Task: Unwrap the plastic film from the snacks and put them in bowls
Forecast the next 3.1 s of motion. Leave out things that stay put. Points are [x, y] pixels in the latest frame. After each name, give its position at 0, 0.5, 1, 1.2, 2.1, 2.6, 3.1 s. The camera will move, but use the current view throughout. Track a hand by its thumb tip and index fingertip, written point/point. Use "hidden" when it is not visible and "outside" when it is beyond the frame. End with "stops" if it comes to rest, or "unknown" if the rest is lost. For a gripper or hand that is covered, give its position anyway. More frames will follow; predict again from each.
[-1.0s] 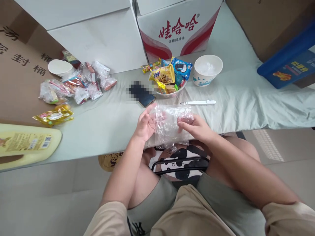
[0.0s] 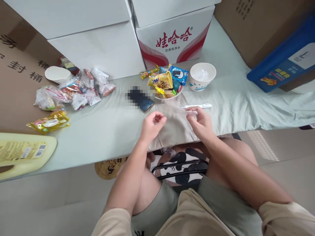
clear plastic film: [176, 113] [182, 119] hidden hidden hidden hidden hidden
white paper cup with film scraps: [202, 77] [202, 77] [202, 77] [197, 77] [218, 36] [214, 18] [214, 18]
bowl full of colorful snack packets: [166, 83] [166, 83] [166, 83] [166, 83] [194, 73] [228, 41] [220, 32]
left hand: [167, 119]/[163, 116] [181, 118]/[180, 121] [159, 107]/[156, 105] [154, 108]/[151, 102] [188, 87]/[184, 84] [216, 69]/[213, 55] [168, 113]/[171, 109]
right hand: [184, 115]/[187, 116] [180, 121]/[186, 117] [196, 75]/[199, 78] [195, 78]/[196, 74] [220, 47]/[217, 44] [222, 79]/[218, 77] [206, 58]/[210, 48]

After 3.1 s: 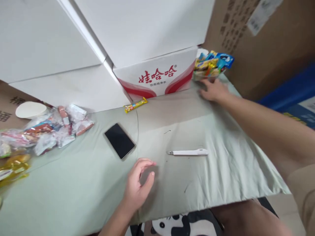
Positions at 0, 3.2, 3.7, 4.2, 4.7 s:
translucent pink plastic bowl: hidden hidden [48, 128] [150, 108] [200, 113]
white paper cup with teal leaf print: [31, 110] hidden [41, 134] [151, 172] [136, 130]
bunch of film-wrapped snacks: hidden hidden [96, 150] [78, 138] [78, 138]
left hand: [151, 171]/[154, 165] [60, 199]/[67, 201] [74, 177]/[74, 180] [82, 176]/[81, 181] [100, 170]/[101, 174]

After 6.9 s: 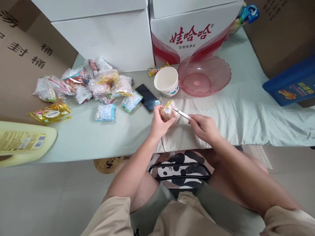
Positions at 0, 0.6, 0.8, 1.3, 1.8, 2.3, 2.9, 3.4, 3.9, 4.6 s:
white utility knife: [184, 115] [218, 106] stops
yellow snack packet: [167, 111] [159, 110] [161, 112] [171, 119] [168, 120] [177, 118] [180, 120] [194, 108] [183, 121] [192, 117]
clear plastic film: [167, 110] [159, 110] [161, 112] [166, 115] [164, 114] [172, 118] [177, 119] [182, 115] [172, 127] [174, 121]
left hand: [174, 118]/[162, 108] [163, 114]/[162, 110] [164, 121]/[162, 110] [159, 109]/[159, 115] [157, 108]/[150, 113] [150, 122]/[147, 118] [170, 119]/[170, 125] [163, 111]/[162, 114] [161, 107]/[162, 114] [169, 121]/[166, 120]
right hand: [190, 118]/[186, 120] [190, 119]/[186, 113] [183, 124]/[179, 118] [176, 129]/[173, 118] [177, 129]/[172, 124] [201, 117]/[193, 116] [186, 121]/[188, 112] [191, 121]/[195, 105] [183, 124]/[182, 116] [192, 117]/[192, 115]

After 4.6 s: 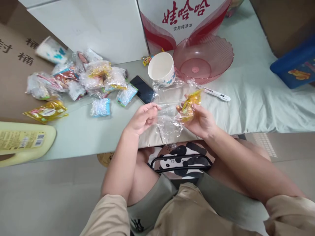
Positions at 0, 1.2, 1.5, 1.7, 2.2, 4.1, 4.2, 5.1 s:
yellow snack packet: [190, 106] [175, 99] [172, 104] [175, 108] [173, 107] [195, 75] [192, 69] [192, 69]
clear plastic film: [170, 111] [168, 107] [171, 112] [175, 118] [177, 109] [155, 109] [156, 110] [162, 122]
left hand: [163, 111]/[161, 112] [155, 115]/[154, 108] [152, 113]/[149, 112] [159, 108]/[155, 118] [151, 98]/[151, 107] [130, 97]/[129, 109] [132, 97]/[132, 109] [138, 115]/[139, 109]
right hand: [189, 106]/[188, 104] [194, 111]/[187, 113] [203, 116]/[197, 117] [200, 111]/[194, 106] [201, 88]/[204, 94] [202, 81]/[199, 71] [202, 82]/[200, 67] [189, 120]/[177, 120]

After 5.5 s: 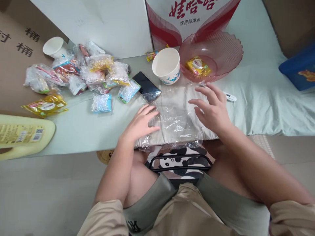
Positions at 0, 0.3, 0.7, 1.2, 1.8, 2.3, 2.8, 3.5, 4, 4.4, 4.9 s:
clear plastic film: [170, 125] [166, 123] [168, 121] [167, 125] [170, 125] [170, 112] [172, 125] [173, 114] [177, 114] [188, 96] [199, 76]
left hand: [157, 125]/[159, 114] [153, 124]/[155, 110] [148, 121]/[141, 124] [144, 103]/[138, 106] [135, 89]/[154, 102] [165, 113]/[166, 107] [166, 114]/[161, 118] [168, 110]/[164, 103] [167, 117]/[160, 113] [164, 84]/[162, 73] [170, 75]/[174, 67]
right hand: [193, 108]/[186, 109] [188, 117]/[183, 109] [194, 116]/[194, 119] [197, 122]/[190, 118] [170, 124]/[173, 124] [182, 110]/[175, 104] [184, 110]/[185, 102] [182, 111]/[183, 109] [187, 111]/[186, 105] [195, 99]/[195, 96] [205, 83]/[205, 79]

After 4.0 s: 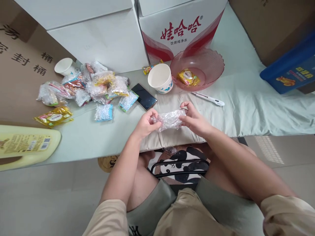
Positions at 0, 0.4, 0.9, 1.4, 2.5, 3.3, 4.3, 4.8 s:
clear plastic film: [170, 119] [180, 103] [189, 86] [184, 96] hidden hidden hidden hidden
film-wrapped yellow snack packet: [119, 87] [119, 87] [119, 87] [119, 87] [119, 87] [119, 87] [105, 75] [160, 105]
left hand: [162, 123]/[156, 120] [159, 94]/[156, 85] [164, 86]/[167, 79] [153, 110]/[154, 105] [151, 117]/[151, 120] [159, 141]/[156, 141] [158, 139]/[157, 138] [162, 113]/[159, 102]
right hand: [178, 117]/[178, 111] [186, 106]/[186, 103] [194, 92]/[194, 88] [185, 104]/[188, 104] [156, 77]/[156, 77] [137, 99]/[142, 89] [118, 83]/[114, 71] [168, 123]/[163, 113]

